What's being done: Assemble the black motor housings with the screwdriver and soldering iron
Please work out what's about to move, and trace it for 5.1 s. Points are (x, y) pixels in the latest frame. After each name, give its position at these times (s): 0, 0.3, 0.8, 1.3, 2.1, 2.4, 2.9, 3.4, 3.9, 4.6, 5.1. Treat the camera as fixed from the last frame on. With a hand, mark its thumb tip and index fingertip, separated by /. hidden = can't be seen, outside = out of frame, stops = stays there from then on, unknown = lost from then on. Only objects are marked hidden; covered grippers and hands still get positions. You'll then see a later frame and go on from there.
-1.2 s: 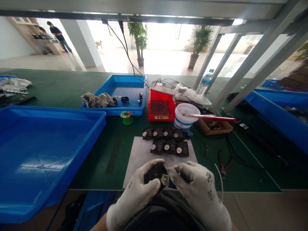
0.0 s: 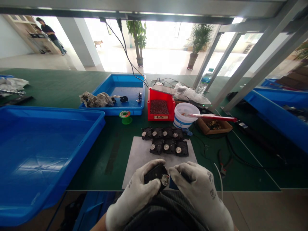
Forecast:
small blue tool with white cord: (174, 181) (174, 181) (174, 182) (174, 182) (173, 182) (173, 181) (177, 173) (172, 176) (172, 177) (170, 176) (167, 174)
left hand: (160, 181)/(164, 163) (161, 182)/(164, 163) (157, 184)/(164, 163) (157, 184)/(163, 165) (156, 183)/(163, 164) (157, 183)/(164, 164) (158, 176)/(160, 159) (158, 178)/(160, 160) (157, 178)/(160, 161) (157, 176)/(159, 160) (157, 172)/(158, 160)
right hand: (172, 166)/(177, 181) (171, 167)/(176, 181) (171, 167)/(177, 183) (171, 168)/(176, 183) (169, 167)/(176, 182) (169, 167)/(175, 181) (176, 173)/(171, 168) (170, 169)/(167, 170) (170, 171)/(168, 171) (169, 171)/(166, 173) (165, 169)/(163, 171)

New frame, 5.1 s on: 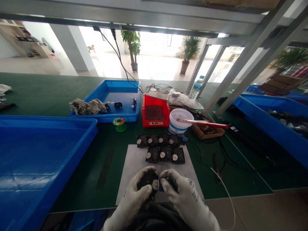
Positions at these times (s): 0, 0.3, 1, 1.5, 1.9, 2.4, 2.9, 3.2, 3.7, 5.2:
black motor housing: (149, 182) (148, 182) (149, 182) (149, 182) (149, 183) (149, 184) (149, 184) (149, 184) (149, 184) (162, 190)
small blue tool with white cord: (164, 185) (164, 184) (164, 184) (180, 183) (167, 188) (162, 187) (162, 188) (162, 187) (162, 187) (193, 147)
left hand: (153, 184)/(154, 169) (153, 184)/(154, 170) (152, 184)/(153, 169) (151, 182)/(153, 167) (152, 181)/(154, 168) (154, 182)/(156, 169) (154, 182)/(156, 168) (154, 181)/(155, 168) (154, 181)/(156, 169) (159, 195)/(155, 164)
right hand: (162, 180)/(159, 181) (160, 181)/(158, 181) (161, 179)/(159, 181) (179, 160)/(171, 179) (166, 172)/(162, 173) (161, 171)/(156, 167) (161, 171)/(155, 166) (161, 171)/(155, 166) (160, 170)/(155, 167) (168, 207)/(158, 173)

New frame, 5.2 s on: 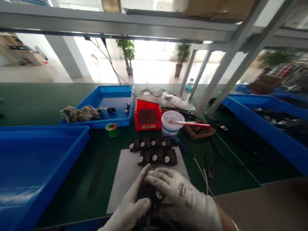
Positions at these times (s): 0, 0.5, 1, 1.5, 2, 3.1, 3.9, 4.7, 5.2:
black motor housing: (152, 194) (298, 125) hidden hidden hidden hidden hidden hidden hidden
black motor housing: (135, 146) (135, 146) (135, 146) (133, 145) (146, 185) (150, 193) (138, 190) (142, 196) (145, 203)
small blue tool with white cord: (183, 148) (183, 148) (183, 148) (183, 147) hidden (170, 189) (170, 199) (163, 206) (158, 205)
right hand: (158, 210)/(148, 176) (281, 125)/(290, 124) (250, 140)/(244, 138) (188, 150)/(185, 141) unknown

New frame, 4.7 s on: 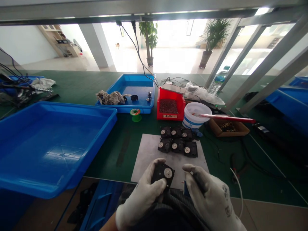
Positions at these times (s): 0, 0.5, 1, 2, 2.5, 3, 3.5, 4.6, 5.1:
black motor housing: (163, 175) (166, 182) (166, 181) (164, 175) (164, 176) (164, 176) (164, 176) outside hidden
small blue tool with white cord: (187, 188) (182, 185) (182, 185) (186, 174) (183, 176) (182, 177) (182, 177) outside outside
left hand: (167, 182)/(165, 162) (169, 188)/(171, 168) (169, 186)/(171, 168) (166, 179)/(167, 163) (166, 177)/(167, 163) (164, 177)/(166, 163) (164, 177)/(166, 163) (166, 147)/(156, 134) (165, 151)/(158, 137)
right hand: (189, 173)/(184, 169) (182, 170)/(178, 168) (182, 170)/(177, 169) (179, 182)/(180, 168) (178, 170)/(176, 174) (177, 170)/(176, 175) (176, 171)/(174, 174) outside unknown

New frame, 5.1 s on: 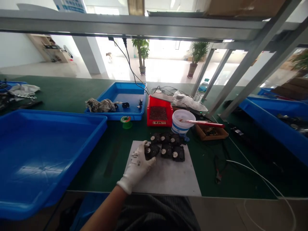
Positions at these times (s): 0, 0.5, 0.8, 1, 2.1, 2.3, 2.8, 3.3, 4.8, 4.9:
black motor housing: (152, 151) (153, 169) (155, 177) (159, 177) (164, 183) (163, 186) (156, 179) (156, 183) (155, 185) (155, 185)
small blue tool with white cord: (256, 163) (200, 175) (169, 182) (173, 176) (179, 179) (177, 183) (184, 168) (177, 185) (172, 188) (172, 188)
left hand: (154, 157)/(148, 143) (141, 162)/(150, 156) (153, 176)/(155, 162) (156, 178)/(157, 162) (170, 193)/(165, 167) (174, 198)/(167, 172) (159, 178)/(160, 166) (161, 182)/(160, 170) (157, 187)/(161, 173) (158, 187)/(161, 173)

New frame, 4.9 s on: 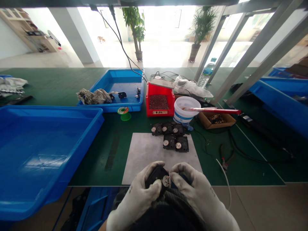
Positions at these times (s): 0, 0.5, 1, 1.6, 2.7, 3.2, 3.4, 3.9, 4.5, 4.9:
black motor housing: (158, 179) (157, 178) (158, 181) (158, 181) (190, 160) hidden hidden hidden hidden hidden
black motor housing: (156, 130) (156, 130) (156, 130) (156, 130) (156, 130) (156, 128) (156, 127) (172, 176) (161, 180) (161, 169)
small blue tool with white cord: (176, 181) (184, 194) (175, 186) (174, 185) (213, 159) (202, 161) (198, 162) (189, 164) (181, 178) (179, 169)
left hand: (161, 181)/(164, 165) (159, 177)/(161, 162) (159, 184)/(164, 163) (158, 182)/(163, 163) (179, 161)/(177, 138) (157, 134)/(154, 119) (157, 133)/(157, 117) (172, 187)/(190, 152) (163, 186)/(166, 170) (163, 171)/(157, 158)
right hand: (169, 172)/(171, 177) (177, 173)/(175, 179) (177, 169)/(171, 159) (174, 168)/(169, 160) (202, 167)/(199, 161) unknown

